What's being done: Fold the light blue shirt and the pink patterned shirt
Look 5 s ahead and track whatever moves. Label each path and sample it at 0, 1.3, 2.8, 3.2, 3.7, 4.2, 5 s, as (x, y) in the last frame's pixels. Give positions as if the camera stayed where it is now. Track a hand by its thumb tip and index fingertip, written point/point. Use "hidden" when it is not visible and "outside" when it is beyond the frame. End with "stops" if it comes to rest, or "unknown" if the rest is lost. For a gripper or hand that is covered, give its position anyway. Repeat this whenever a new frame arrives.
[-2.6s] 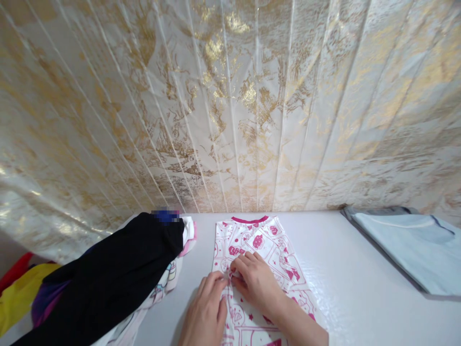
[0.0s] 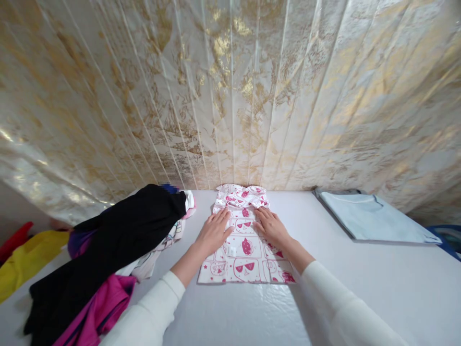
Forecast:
left hand: (232, 227)/(232, 213) (278, 278)/(277, 280) (295, 293)/(297, 293) (295, 294)/(294, 289) (289, 283)/(293, 287) (294, 286)/(294, 288) (282, 288)/(284, 292)
right hand: (255, 222)/(253, 212) (292, 276)/(287, 277) (283, 254)/(276, 253) (282, 256)/(273, 254) (278, 243)/(268, 239) (278, 239)/(267, 234) (278, 240)/(267, 233)

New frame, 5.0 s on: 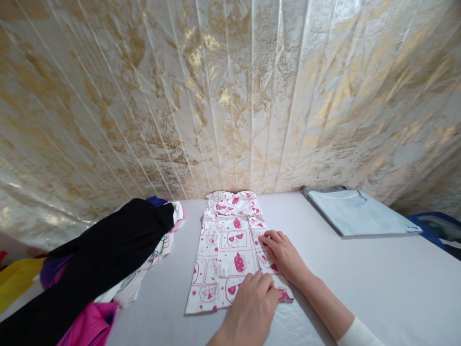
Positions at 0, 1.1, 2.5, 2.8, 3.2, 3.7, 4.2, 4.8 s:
pink patterned white shirt: (236, 253) (234, 252) (235, 263) (232, 261) (233, 255) (233, 248) stops
left hand: (274, 296)/(277, 300) (267, 296)/(270, 298) (236, 296)/(241, 263) (252, 318)/(255, 276) (267, 301)/(275, 279) (247, 233)/(255, 226) (245, 227)/(250, 225) (260, 238)/(259, 224)
right hand: (268, 245)/(258, 239) (259, 254)/(250, 241) (255, 276)/(253, 248) (262, 269)/(256, 247) (263, 253)/(257, 235) (264, 232)/(256, 221) (264, 234)/(254, 220) (265, 230)/(258, 215)

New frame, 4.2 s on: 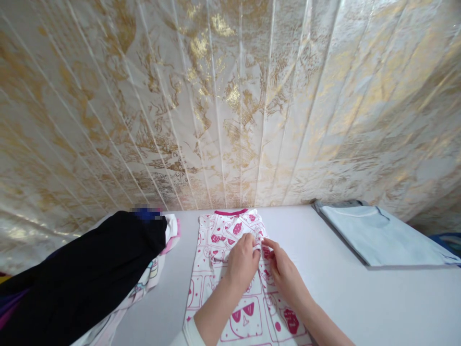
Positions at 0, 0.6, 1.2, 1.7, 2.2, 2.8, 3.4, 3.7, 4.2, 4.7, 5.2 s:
pink patterned white shirt: (238, 279) (237, 277) (235, 272) stops
left hand: (251, 250)/(257, 249) (271, 268)/(268, 248) (282, 286)/(266, 250) (286, 289)/(268, 251) (286, 290)/(269, 253) (286, 289)/(270, 255) (222, 243)/(224, 231) (212, 235)/(215, 222) (218, 229)/(219, 218) (220, 239)/(220, 225) (201, 263)/(213, 241)
right hand: (274, 262)/(263, 242) (276, 257)/(268, 238) (272, 240)/(263, 226) (260, 214)/(257, 212) (259, 214)/(257, 210) (255, 226)/(252, 223) (246, 243)/(234, 232) (240, 243)/(231, 235) (239, 244)/(230, 234) (239, 244)/(231, 234) (229, 266)/(213, 256)

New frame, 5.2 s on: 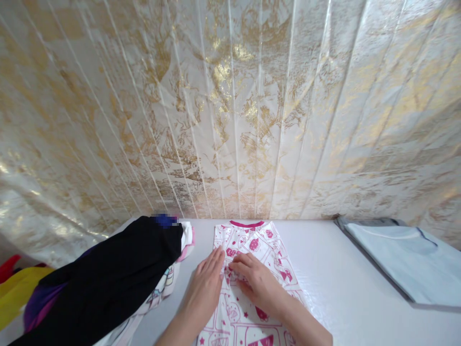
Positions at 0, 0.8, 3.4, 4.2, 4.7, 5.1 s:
left hand: (215, 274)/(227, 252) (211, 306)/(230, 289) unknown
right hand: (245, 281)/(228, 269) (234, 275)/(232, 278) unknown

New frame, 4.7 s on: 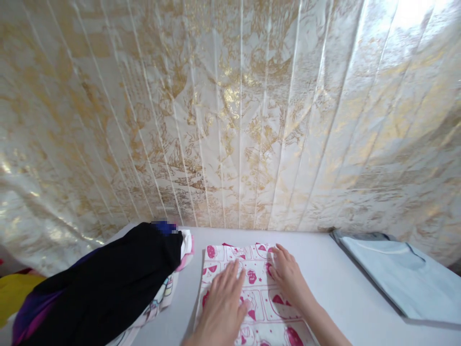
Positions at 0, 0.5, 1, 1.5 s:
pink patterned white shirt: (251, 296) (246, 291) (246, 292) (248, 287)
left hand: (241, 299)/(245, 269) (209, 248)/(215, 250) (216, 251)/(224, 239) (259, 312)/(260, 277)
right hand: (274, 268)/(268, 251) (266, 243)/(265, 244) (270, 241)/(266, 237) (264, 238)/(262, 240)

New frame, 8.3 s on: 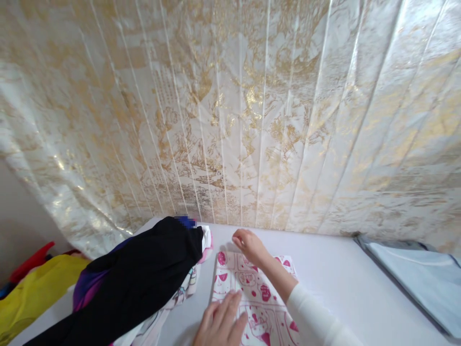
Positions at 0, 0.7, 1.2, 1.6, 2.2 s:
left hand: (236, 327)/(242, 316) (257, 304)/(250, 270) (244, 283)/(249, 263) (255, 317)/(255, 284) (255, 288)/(257, 266)
right hand: (235, 237)/(234, 239) (263, 297)/(266, 268) (266, 281)/(269, 258) (262, 315)/(266, 281) (260, 283)/(259, 263)

